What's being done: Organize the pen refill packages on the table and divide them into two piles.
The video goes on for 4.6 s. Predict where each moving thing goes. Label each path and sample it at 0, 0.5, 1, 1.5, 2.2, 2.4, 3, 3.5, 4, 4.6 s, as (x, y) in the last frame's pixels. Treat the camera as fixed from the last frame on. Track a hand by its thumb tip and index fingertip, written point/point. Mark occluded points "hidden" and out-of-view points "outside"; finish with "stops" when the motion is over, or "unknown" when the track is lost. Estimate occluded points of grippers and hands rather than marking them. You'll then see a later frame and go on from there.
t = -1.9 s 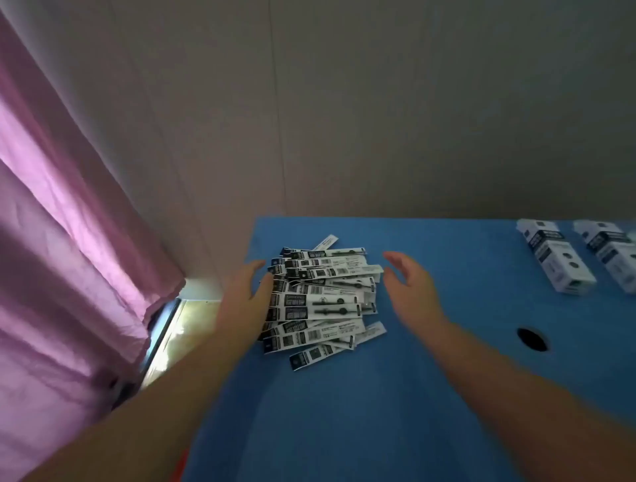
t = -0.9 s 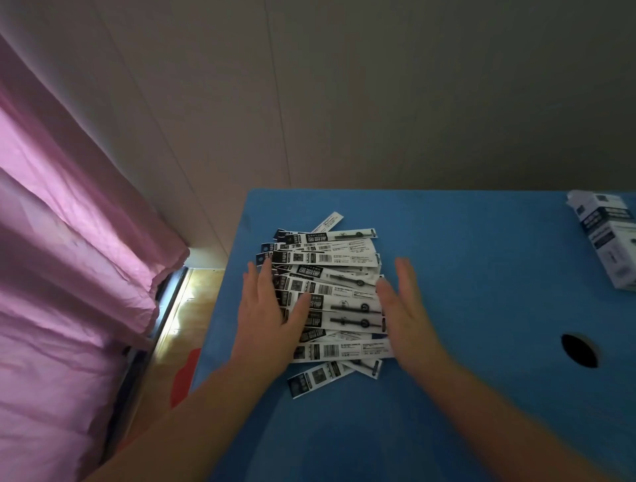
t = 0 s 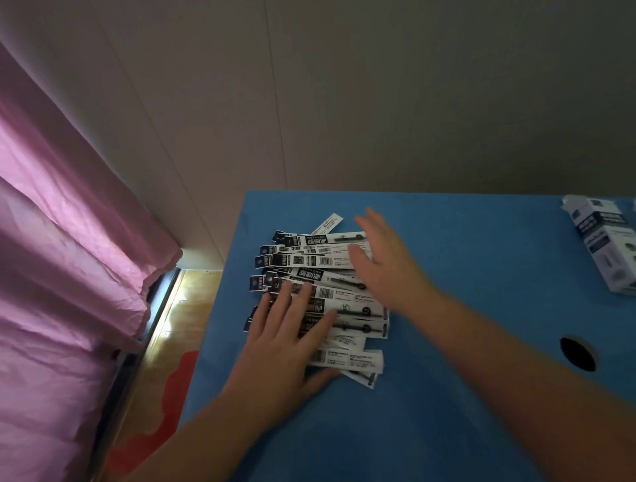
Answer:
bunch of pen refill packages: (328, 333) (329, 324) (331, 322) (326, 327) (326, 308) (329, 307) (328, 305) (351, 300) (468, 364) (607, 391)
left hand: (337, 368)/(328, 309) (350, 356)/(331, 294) (349, 356)/(332, 289) (328, 363)/(327, 299) (314, 332)/(326, 293) (314, 327)/(323, 302) (318, 316)/(320, 314) (365, 312)/(359, 303) (470, 383)/(464, 396) (619, 415)/(620, 434)
right hand: (350, 245)/(355, 216) (342, 231)/(341, 233) (351, 233)/(343, 223) (391, 267)/(392, 245) (436, 383)/(435, 349) (444, 387)/(445, 351) (453, 400)/(455, 356) (487, 412)/(489, 363) outside outside

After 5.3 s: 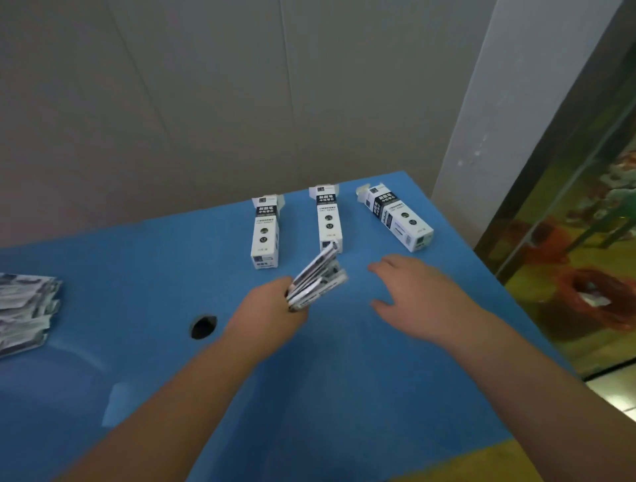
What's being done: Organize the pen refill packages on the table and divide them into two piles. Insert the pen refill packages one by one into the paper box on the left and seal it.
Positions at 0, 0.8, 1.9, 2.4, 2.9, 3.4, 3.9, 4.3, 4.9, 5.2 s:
bunch of pen refill packages: (301, 293) (354, 311) (347, 314) stops
open white and black paper box: (265, 233) (265, 233) (268, 220) (255, 272) (280, 281) stops
pair of pen refill packages: hidden hidden (338, 292) (338, 290) (371, 211) (333, 202) (292, 252) hidden hidden hidden
pair of pen refill packages: hidden hidden hidden hidden hidden hidden hidden (325, 277) (332, 276) (340, 274)
left hand: (300, 302)/(297, 305) (371, 312)/(341, 266) (283, 228)/(258, 211) (279, 280)/(260, 260) (299, 291)/(274, 275) (298, 292)/(275, 272) (299, 291)/(275, 271) (298, 292)/(274, 276) stops
right hand: (370, 298)/(370, 265) (385, 273)/(382, 237) (352, 282)/(349, 282) (354, 284)/(359, 289) (359, 224)/(358, 223) (323, 218)/(319, 212) (304, 262)/(300, 239) (342, 274)/(336, 263) (341, 283)/(350, 277) (344, 281)/(351, 275)

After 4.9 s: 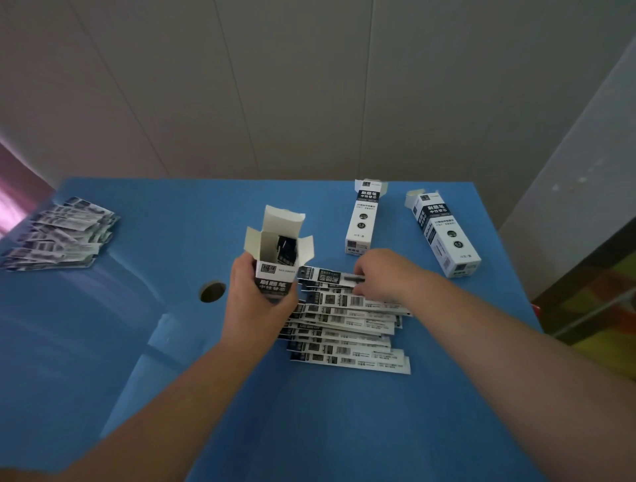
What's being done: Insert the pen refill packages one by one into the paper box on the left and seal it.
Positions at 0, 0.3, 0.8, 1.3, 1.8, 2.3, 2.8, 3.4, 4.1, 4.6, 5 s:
pair of pen refill packages: (346, 279) (355, 280) (393, 195) (340, 203) (281, 246) hidden hidden hidden hidden hidden hidden
pair of pen refill packages: hidden hidden hidden hidden hidden (346, 276) (347, 284) (351, 286) (367, 222) (349, 185) (325, 202)
right hand: (353, 290)/(366, 286) (356, 289)/(367, 284) (363, 215)/(364, 214) (305, 228)/(306, 231) (294, 238)/(304, 217) (351, 296)/(358, 273) (357, 301)/(355, 290) (369, 292)/(370, 300) (363, 230)/(364, 241) (336, 198)/(329, 205) (312, 221)/(310, 234)

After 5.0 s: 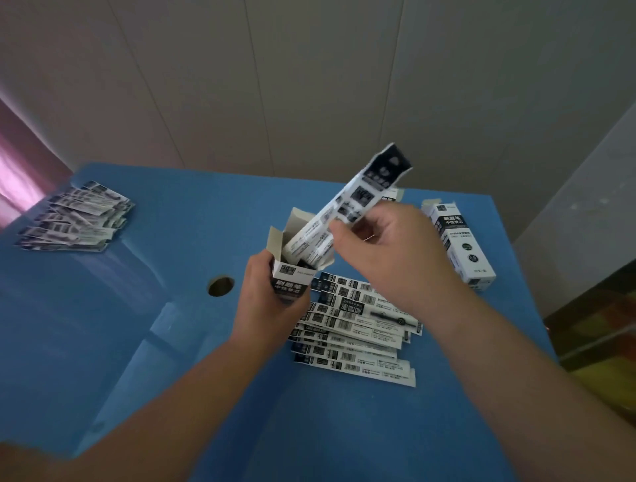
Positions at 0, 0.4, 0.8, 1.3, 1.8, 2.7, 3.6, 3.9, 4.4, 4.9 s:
open white and black paper box: (292, 272) (290, 270) (290, 270) (293, 271) (291, 271) (293, 273) (282, 271) (272, 267) stops
pair of pen refill packages: (346, 207) (302, 250) hidden hidden hidden hidden hidden hidden hidden hidden
pair of pen refill packages: hidden hidden hidden (357, 297) (376, 266) (357, 199) (270, 249) hidden hidden hidden
left hand: (309, 287)/(292, 263) (306, 285)/(288, 259) (308, 288)/(288, 265) (312, 288)/(293, 263) (310, 289)/(292, 264) (306, 291)/(290, 264) (296, 290)/(283, 257) (291, 290)/(274, 260) (297, 289)/(278, 262) (295, 288)/(273, 265)
right hand: (330, 224)/(328, 238) (309, 241)/(303, 241) (353, 251)/(352, 242) (364, 305)/(368, 300) (369, 271)/(374, 281) (324, 216)/(323, 229) (271, 256)/(269, 251) (347, 283)/(354, 269) (354, 316)/(366, 320) (361, 302)/(381, 310)

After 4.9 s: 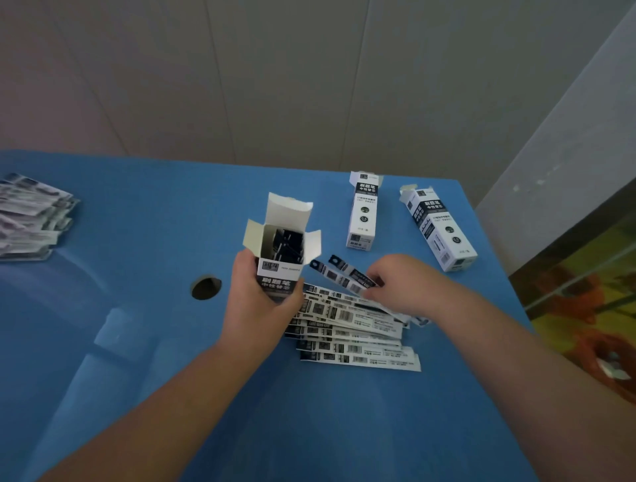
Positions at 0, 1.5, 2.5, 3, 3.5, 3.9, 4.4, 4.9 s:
open white and black paper box: (279, 266) (293, 270) stops
pair of pen refill packages: (364, 287) (328, 187) (310, 235) (306, 244) hidden hidden hidden hidden
pair of pen refill packages: hidden hidden hidden hidden hidden (346, 313) (367, 288) (361, 304)
left hand: (302, 283)/(280, 262) (304, 286)/(289, 256) (303, 286)/(294, 263) (305, 286)/(292, 253) (308, 289)/(292, 258) (308, 287)/(289, 260) (308, 286)/(288, 259) (310, 287)/(293, 261)
right hand: (361, 290)/(382, 296) (307, 221)/(307, 213) (289, 239)/(307, 247) (294, 243)/(296, 230) (342, 255)/(346, 245) (336, 324)/(345, 312) (352, 291)/(361, 297) (360, 310)/(377, 317)

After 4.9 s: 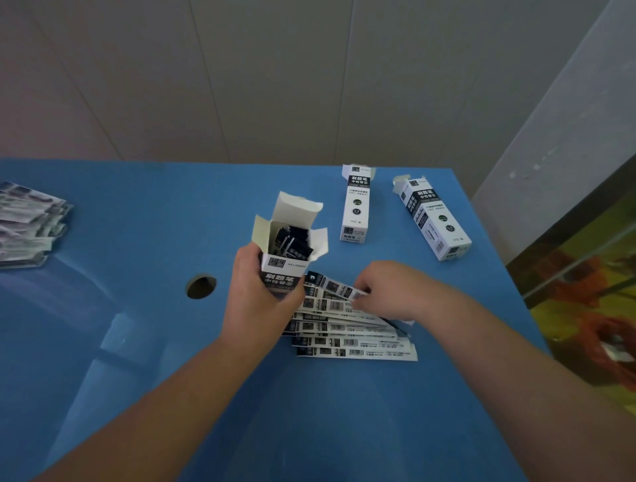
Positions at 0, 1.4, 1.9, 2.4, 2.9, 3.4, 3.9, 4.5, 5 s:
pair of pen refill packages: (356, 296) (355, 302) (372, 264) (387, 210) (351, 174) (308, 231) (293, 240) hidden hidden
right hand: (355, 302)/(372, 308) (359, 308)/(364, 309) (362, 273)/(363, 274) (375, 235)/(364, 230) (315, 208)/(317, 201) (292, 240)/(295, 236) (290, 243)/(286, 238) (372, 327)/(367, 294) (370, 314)/(366, 314)

